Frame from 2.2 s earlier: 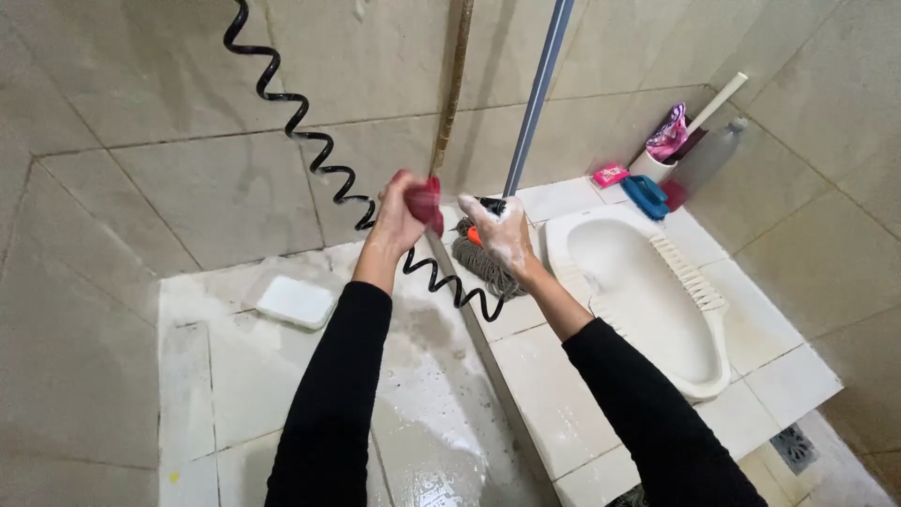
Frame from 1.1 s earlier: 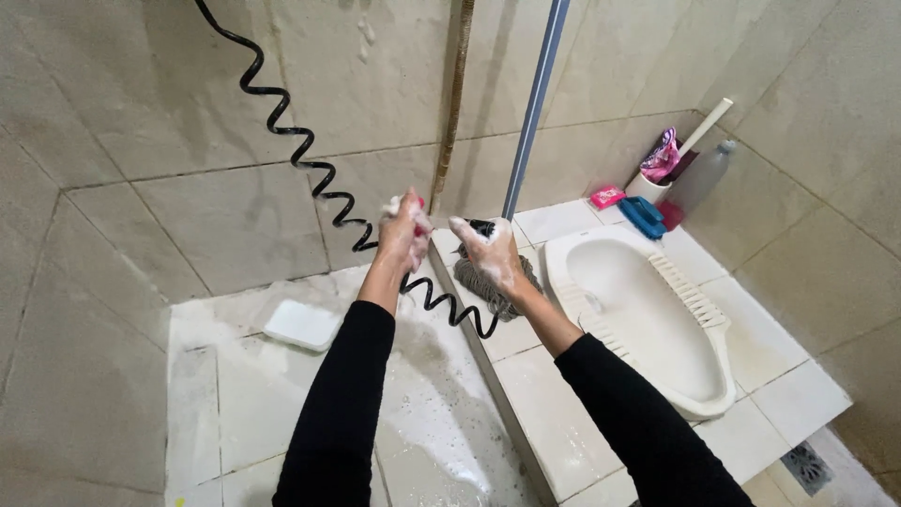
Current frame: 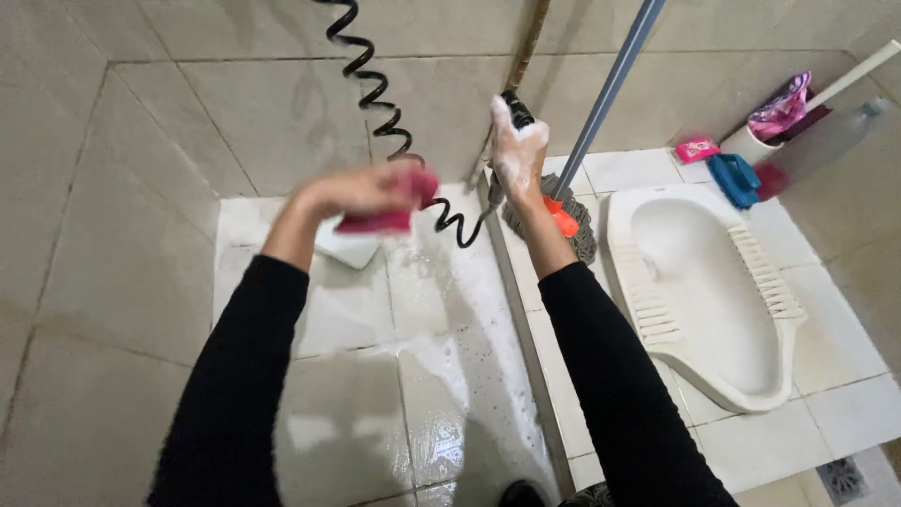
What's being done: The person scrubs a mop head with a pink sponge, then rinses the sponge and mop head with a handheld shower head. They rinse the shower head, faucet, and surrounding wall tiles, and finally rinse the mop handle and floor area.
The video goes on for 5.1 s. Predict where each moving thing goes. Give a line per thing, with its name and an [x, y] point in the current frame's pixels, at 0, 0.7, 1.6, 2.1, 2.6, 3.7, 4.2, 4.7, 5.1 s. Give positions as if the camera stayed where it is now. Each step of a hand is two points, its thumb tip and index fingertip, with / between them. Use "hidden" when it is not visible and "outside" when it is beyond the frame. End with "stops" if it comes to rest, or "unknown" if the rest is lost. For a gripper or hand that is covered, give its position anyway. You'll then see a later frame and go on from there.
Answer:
pink sponge: [390, 206] hidden [353, 238] [372, 196] [392, 166] [423, 234] [545, 253] [598, 263] [618, 191]
clear plastic container: [346, 245] [346, 245] [348, 235] [364, 189] [381, 160] [425, 227] [546, 255] [601, 255] [623, 186]
black handheld shower head with coiled hose: [515, 120] [505, 138] [473, 192] [485, 194] [454, 219] [547, 180] [534, 186] [628, 225] [664, 211]
left hand: [413, 203]/[438, 186] [327, 270]/[322, 286] [371, 276]/[352, 268] [361, 207]/[359, 210] [365, 186]/[369, 189] [377, 229]/[390, 227] [498, 270]/[502, 267] [582, 259]/[577, 258] [591, 231]/[588, 219]
right hand: [495, 94]/[511, 139] [482, 124]/[492, 145] [461, 171]/[459, 191] [469, 178]/[464, 195] [424, 221]/[441, 222] [536, 172]/[530, 185] [531, 172]/[518, 183] [638, 205]/[625, 204] [691, 196]/[674, 200]

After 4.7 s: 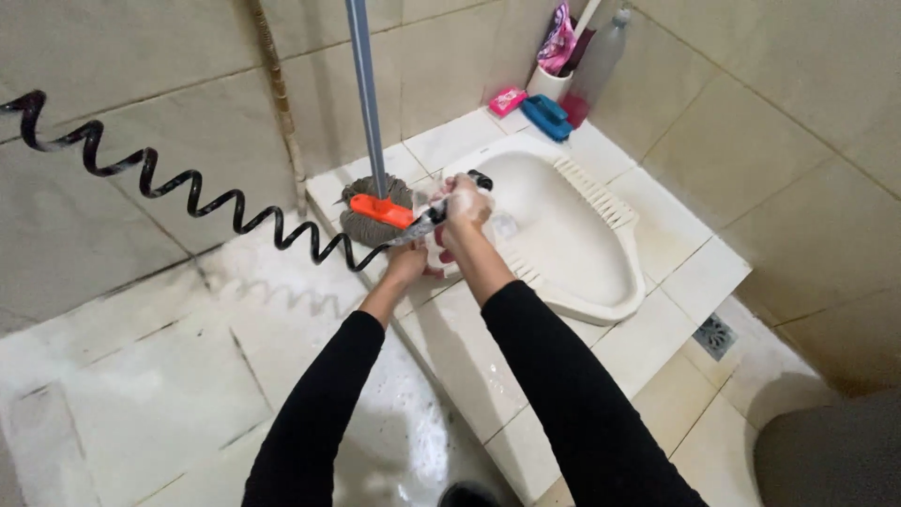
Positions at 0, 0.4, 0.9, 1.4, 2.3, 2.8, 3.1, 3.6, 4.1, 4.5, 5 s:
pink sponge: [443, 246] [445, 167] [416, 152] [412, 165] [402, 165] stops
clear plastic container: [439, 239] [444, 164] [413, 148] [408, 159] stops
black handheld shower head with coiled hose: [453, 200] [484, 174] [459, 174] [455, 176] [258, 139] outside outside outside outside outside outside
left hand: [431, 246]/[431, 246] [439, 212]/[435, 202] [405, 172]/[394, 166] [403, 183]/[394, 181] [270, 189]/[228, 144] [64, 214]/[58, 184] [3, 224]/[21, 228] outside outside outside outside
right hand: [454, 178]/[443, 181] [501, 151]/[489, 160] [472, 152]/[461, 161] [466, 156]/[453, 168] [225, 138]/[241, 153] outside outside outside outside unknown

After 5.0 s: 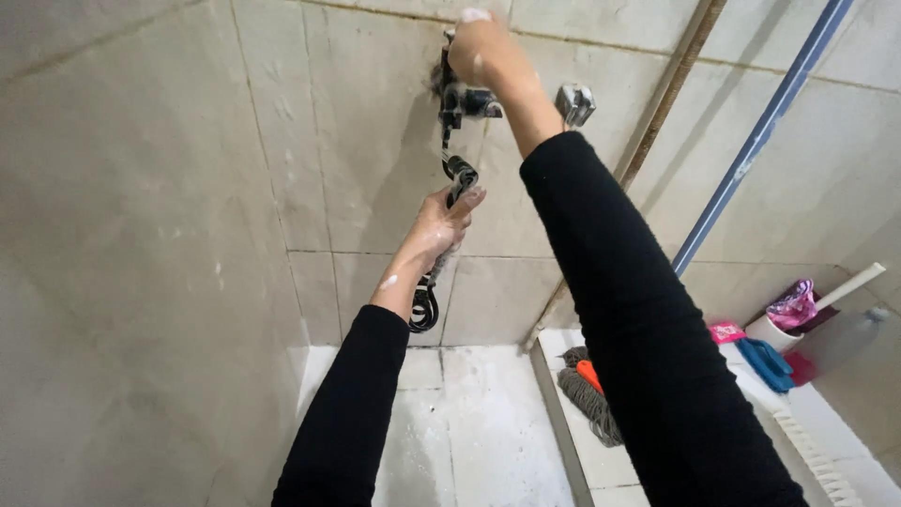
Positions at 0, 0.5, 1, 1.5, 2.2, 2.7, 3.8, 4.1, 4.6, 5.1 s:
black handheld shower head with coiled hose: [459, 183] [459, 194] [447, 184] [431, 181] [444, 226] [431, 161] [432, 177] [453, 192] [482, 195] [453, 198]
black faucet lever handle: [450, 38] [460, 34] [478, 43] stops
left hand: [484, 190]/[481, 195] [476, 207]/[447, 197] [474, 192]/[468, 204] [451, 189]/[450, 188] [464, 187]/[463, 182] [455, 182]/[451, 190] [449, 167]/[450, 169] [412, 158]/[429, 167] [460, 179]/[446, 170] [438, 189]/[430, 194]
right hand: [469, 48]/[468, 46] [473, 37]/[491, 43] [457, 157]/[457, 167] [417, 148]/[413, 165] [435, 168]/[423, 163] [467, 158]/[453, 155] [463, 190]/[477, 197] [478, 206]/[491, 194] [507, 203]/[504, 204] [492, 206]/[487, 189]

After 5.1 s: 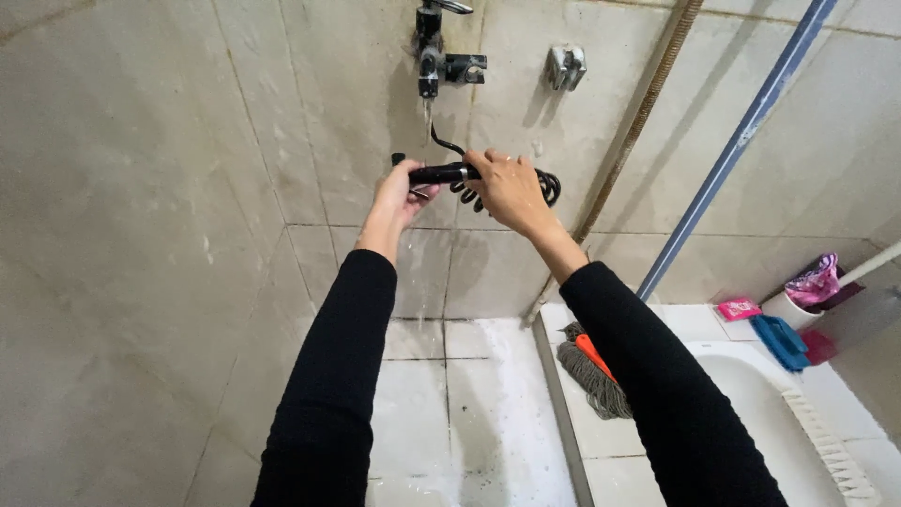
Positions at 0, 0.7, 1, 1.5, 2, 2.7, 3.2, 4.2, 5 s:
black handheld shower head with coiled hose: [435, 173] [396, 145] [373, 158] [356, 149] [390, 203] [380, 261] [399, 275] [451, 305] [439, 291]
left hand: [423, 164]/[417, 170] [426, 130]/[432, 148] [350, 123]/[370, 148] [390, 135]/[404, 148] [369, 200]/[409, 212] [386, 173]/[397, 203] [410, 180]/[415, 198] [444, 171]/[428, 177] [424, 172]/[402, 153]
right hand: [469, 181]/[465, 163] [433, 137]/[438, 178] [409, 149]/[425, 193] [421, 142]/[424, 175] [418, 162]/[424, 171] [416, 169]/[415, 180] [406, 197]/[383, 150] [427, 221]/[417, 241] [458, 155]/[459, 149]

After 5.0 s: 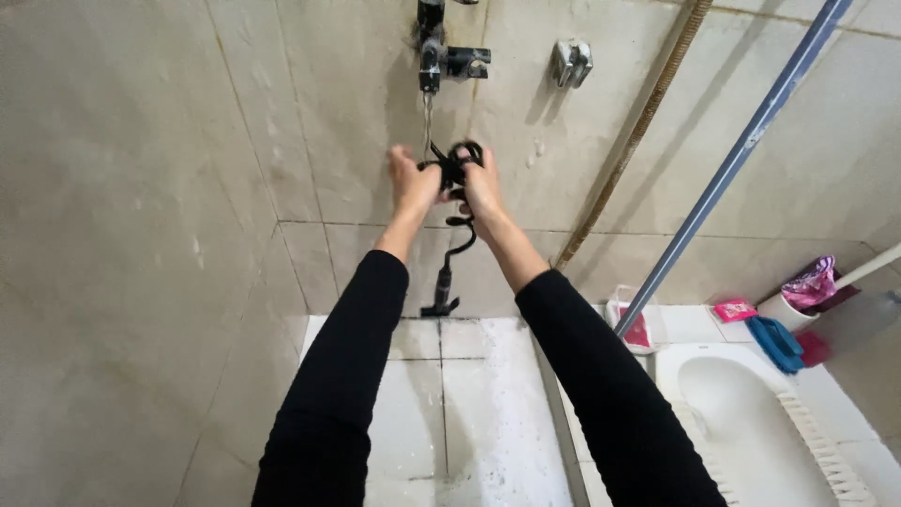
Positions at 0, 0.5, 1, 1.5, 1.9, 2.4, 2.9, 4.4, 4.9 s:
black handheld shower head with coiled hose: [442, 293] [446, 279] [435, 290] [470, 233] [461, 155] [473, 150] [472, 139] [525, 5] [521, 73]
left hand: [427, 170]/[405, 150] [439, 126]/[423, 129] [401, 211]/[407, 221] [366, 193]/[387, 214] [419, 259]/[418, 249] [447, 154]/[450, 157] [441, 113]/[439, 107] [434, 47]/outside [433, 51]/[399, 23]
right hand: [464, 153]/[464, 147] [461, 152]/[457, 130] [440, 167]/[450, 145] [486, 224]/[479, 230] [420, 145]/[439, 162] [455, 148]/[461, 158] [452, 140]/[456, 154] [513, 33]/[547, 23] [509, 87]/[511, 106]

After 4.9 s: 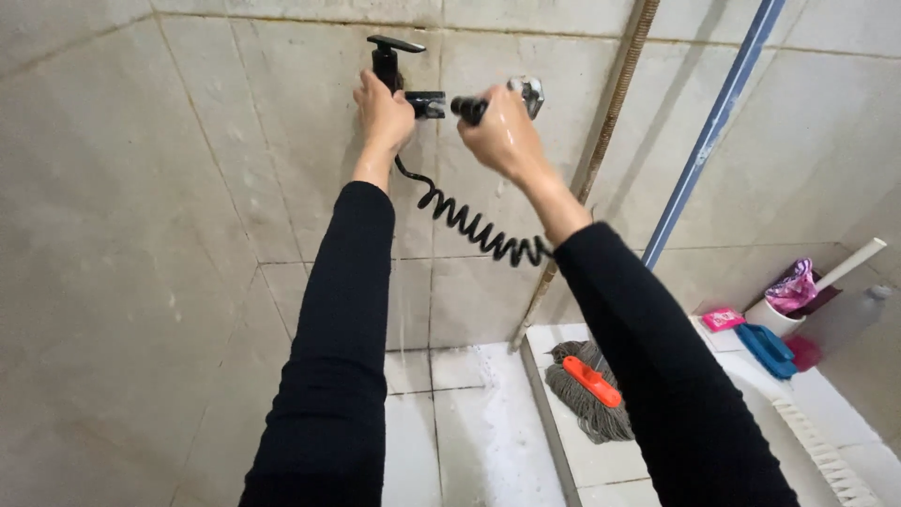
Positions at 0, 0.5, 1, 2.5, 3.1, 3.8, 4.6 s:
black handheld shower head with coiled hose: [474, 111] [441, 175] [468, 151] [491, 40] [509, 68] [498, 130] [501, 68]
left hand: [396, 95]/[362, 72] [397, 93]/[361, 72] [403, 95]/[386, 105] [375, 108]/[402, 38] [413, 54]/[405, 38] [380, 100]/[379, 122] [406, 34]/[395, 40]
right hand: [465, 125]/[468, 142] [432, 171]/[441, 179] [448, 166]/[458, 178] [474, 63]/[506, 56] [487, 86]/[518, 85] [465, 146]/[490, 159] [480, 80]/[512, 93]

